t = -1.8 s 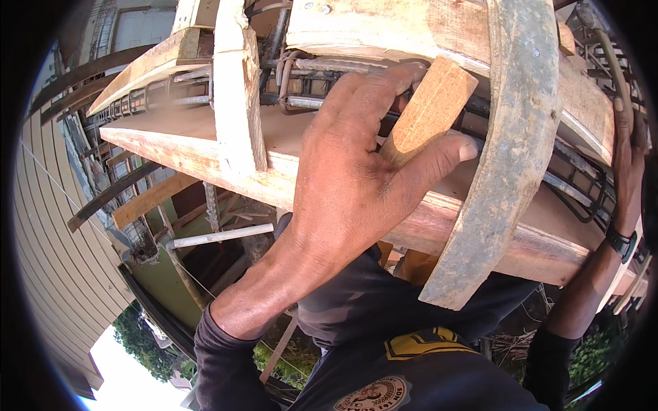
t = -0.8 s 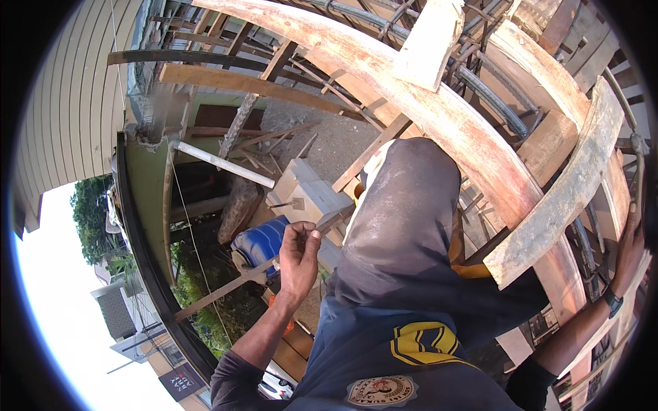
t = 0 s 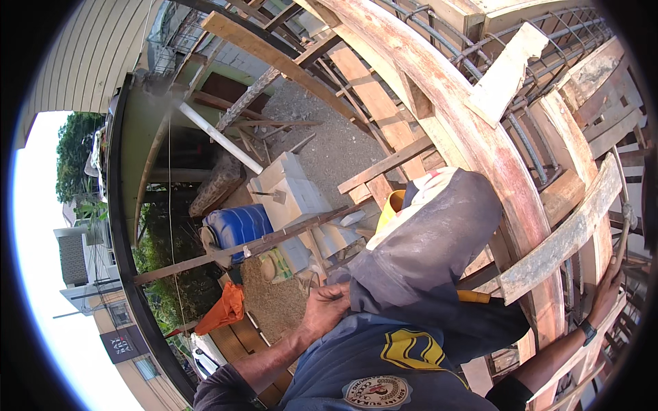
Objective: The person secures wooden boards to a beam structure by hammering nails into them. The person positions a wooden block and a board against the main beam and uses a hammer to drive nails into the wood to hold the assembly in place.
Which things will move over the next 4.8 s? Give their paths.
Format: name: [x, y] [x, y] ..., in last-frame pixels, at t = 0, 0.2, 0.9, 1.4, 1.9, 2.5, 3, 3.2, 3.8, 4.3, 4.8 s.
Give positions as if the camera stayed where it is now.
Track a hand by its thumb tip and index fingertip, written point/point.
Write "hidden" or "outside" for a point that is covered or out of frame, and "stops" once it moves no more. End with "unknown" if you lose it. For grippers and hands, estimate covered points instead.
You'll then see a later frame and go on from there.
ball-peen hammer: [624, 236] [624, 236] [625, 237] [631, 250] [619, 291] [566, 318] [551, 323] [557, 323] [571, 331] [563, 329] [561, 355]
steel nail: hidden hidden hidden [513, 220] [539, 251] [541, 259] [541, 263] [543, 271] [547, 273] stops
left hand: [358, 295]/[361, 288] [362, 296]/[362, 296] [315, 280]/[307, 280] [504, 223]/[496, 209] [530, 255]/[538, 246] [532, 264]/[542, 254] [529, 265]/[543, 258] [528, 267]/[544, 262] [529, 271]/[550, 264] stops
right hand: [613, 262]/[621, 270] [612, 262]/[621, 267] [611, 257]/[614, 271] [617, 268]/[613, 277] [580, 335]/[570, 319] [527, 356]/[532, 334] [511, 368]/[523, 344] [514, 373]/[529, 348] [523, 381]/[539, 355] [521, 379]/[535, 355] [524, 380]/[535, 361]

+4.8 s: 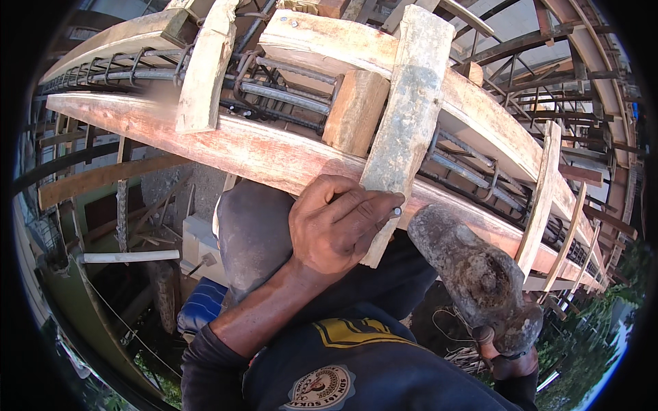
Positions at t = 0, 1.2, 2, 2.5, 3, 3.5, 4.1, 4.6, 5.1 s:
short wooden block: [356, 113] [356, 113] [356, 113] [356, 113] [356, 113] [353, 111] [353, 109] [346, 110] [336, 109]
ball-peen hammer: [485, 288] [503, 184] [511, 188] [511, 178] stops
cement-stained wooden board: [408, 128] [386, 131] [381, 127] [374, 123] [386, 127] [405, 142] [411, 148] [396, 130] [399, 127]
left hand: [379, 217]/[394, 198] [418, 24]/[383, 21] [413, 29]/[369, 48] [402, 29]/[364, 45] [405, 27]/[374, 38] [415, 34]/[386, 42] [413, 32]/[389, 35] [383, 24]/[377, 38] [347, 76]/[357, 58]
right hand: [459, 326]/[470, 285] [475, 213]/[465, 212] [485, 211]/[473, 208] [494, 211]/[512, 212] [373, 159]/[406, 86] [361, 150]/[381, 75] [366, 159]/[371, 57] [349, 149]/[366, 61] [428, 52]/[440, 39]

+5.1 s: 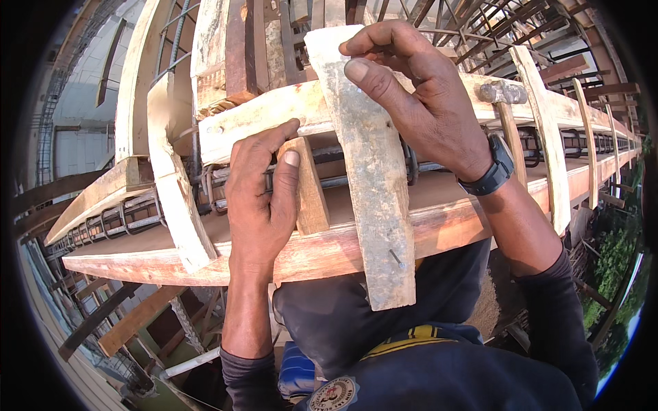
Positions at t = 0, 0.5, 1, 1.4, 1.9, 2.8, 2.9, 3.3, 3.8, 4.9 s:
short wooden block: [306, 187] [302, 182] [298, 179] [304, 177] [305, 176] [309, 182] [308, 181] [322, 182] [317, 178] [322, 185]
cement-stained wooden board: [372, 170] [364, 171] [357, 169] [360, 169] [364, 171] [359, 173] [361, 171] stops
left hand: [296, 153]/[295, 127] [315, 182]/[288, 136] [302, 181]/[283, 128] [304, 180]/[288, 126] [323, 177]/[288, 124] [313, 150]/[273, 145] [300, 152]/[272, 151] [318, 149]/[291, 142] [323, 152]/[286, 146] [327, 66]/[306, 83]
right hand: [349, 86]/[355, 56] [348, 57]/[392, 93] [356, 54]/[399, 95] [356, 53]/[399, 95] [354, 56]/[386, 86] [365, 56]/[387, 87] [359, 56]/[383, 85] [353, 61]/[386, 90] [354, 60]/[382, 85] [353, 59]/[386, 92]

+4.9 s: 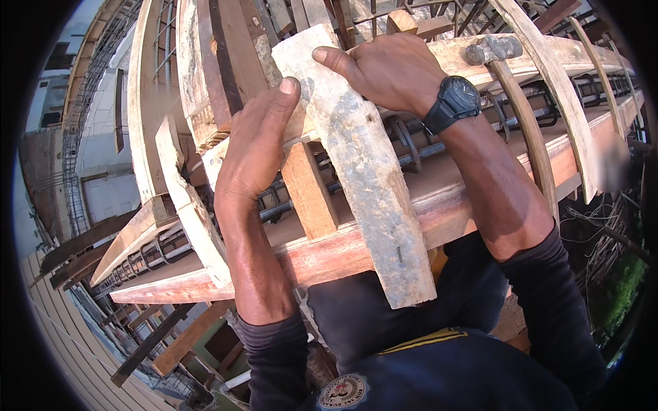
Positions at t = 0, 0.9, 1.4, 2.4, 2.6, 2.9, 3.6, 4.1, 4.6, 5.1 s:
ball-peen hammer: [516, 101] [516, 101] [521, 99] [503, 293] [505, 287] [511, 284] [496, 287] [578, 370] [492, 246] [509, 222]
cement-stained wooden board: [362, 164] [363, 163] [371, 160] [370, 161] [381, 159] [373, 161] [377, 166] [389, 149] [384, 156] [383, 155]
left hand: [288, 77]/[289, 94] [314, 97]/[286, 92] [316, 93]/[287, 91] [314, 93]/[286, 93] [319, 86]/[292, 85] [312, 91]/[289, 89] [319, 95]/[292, 92] [325, 85]/[299, 81] [322, 89]/[295, 85] [317, 93]/[293, 86]
right hand: [319, 60]/[370, 80] [321, 56]/[375, 78] [522, 152]/[549, 113] [505, 316]/[528, 287] [520, 298]/[545, 267] [512, 309]/[536, 282] [497, 352]/[508, 326] [521, 402]/[520, 351] [533, 295]/[505, 315] [545, 256]/[512, 299]

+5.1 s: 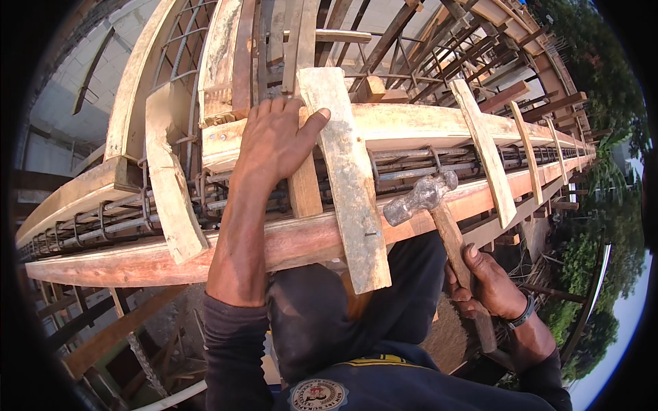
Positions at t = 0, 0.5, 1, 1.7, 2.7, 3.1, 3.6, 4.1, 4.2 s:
ball-peen hammer: [444, 224] [460, 223] [512, 255] [432, 281] [500, 255] [507, 276] [495, 232] [428, 233] [504, 215]
left hand: [321, 116]/[293, 107] [316, 118]/[289, 109] [319, 120]/[295, 109] [307, 122]/[287, 106] [313, 127]/[291, 103] [317, 125]/[294, 101] [308, 131]/[283, 110] [319, 125]/[295, 102] [315, 127]/[291, 105]
right hand: [474, 238]/[453, 283] [487, 253]/[460, 285] [533, 307]/[486, 290] [444, 294]/[460, 268] [509, 314]/[470, 308] [490, 307]/[460, 312] [495, 289]/[459, 299] [444, 272]/[435, 288] [483, 277]/[453, 291]

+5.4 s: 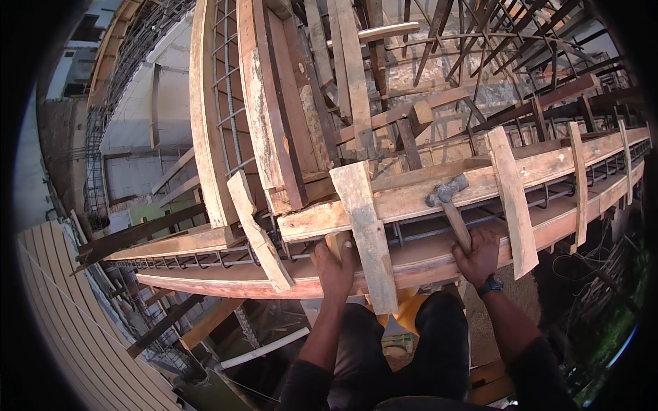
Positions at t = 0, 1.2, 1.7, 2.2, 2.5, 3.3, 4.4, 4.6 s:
short wooden block: [338, 245] [309, 393] [353, 380] [373, 308] [388, 229] [331, 246] stops
ball-peen hammer: [454, 216] [458, 215] [465, 204] [470, 204] [474, 204] [468, 209] [470, 205] [474, 203]
pale jagged wooden slat: [256, 233] [256, 233] [256, 233] [256, 233] [256, 233] [256, 233] [204, 266] [189, 263]
left hand: [350, 246]/[330, 241] [317, 396]/[297, 394] [359, 385]/[346, 380] [352, 51]/[315, 46] [388, 239]/[367, 231] [336, 255]/[302, 245] [229, 301]/[215, 301] [216, 294]/[200, 295]
right hand: [457, 247]/[468, 241] [458, 244]/[468, 236] [462, 232]/[474, 223] [474, 221]/[485, 214] [466, 235]/[480, 225] [465, 240]/[477, 231] [469, 234]/[478, 224] [471, 234]/[481, 224]

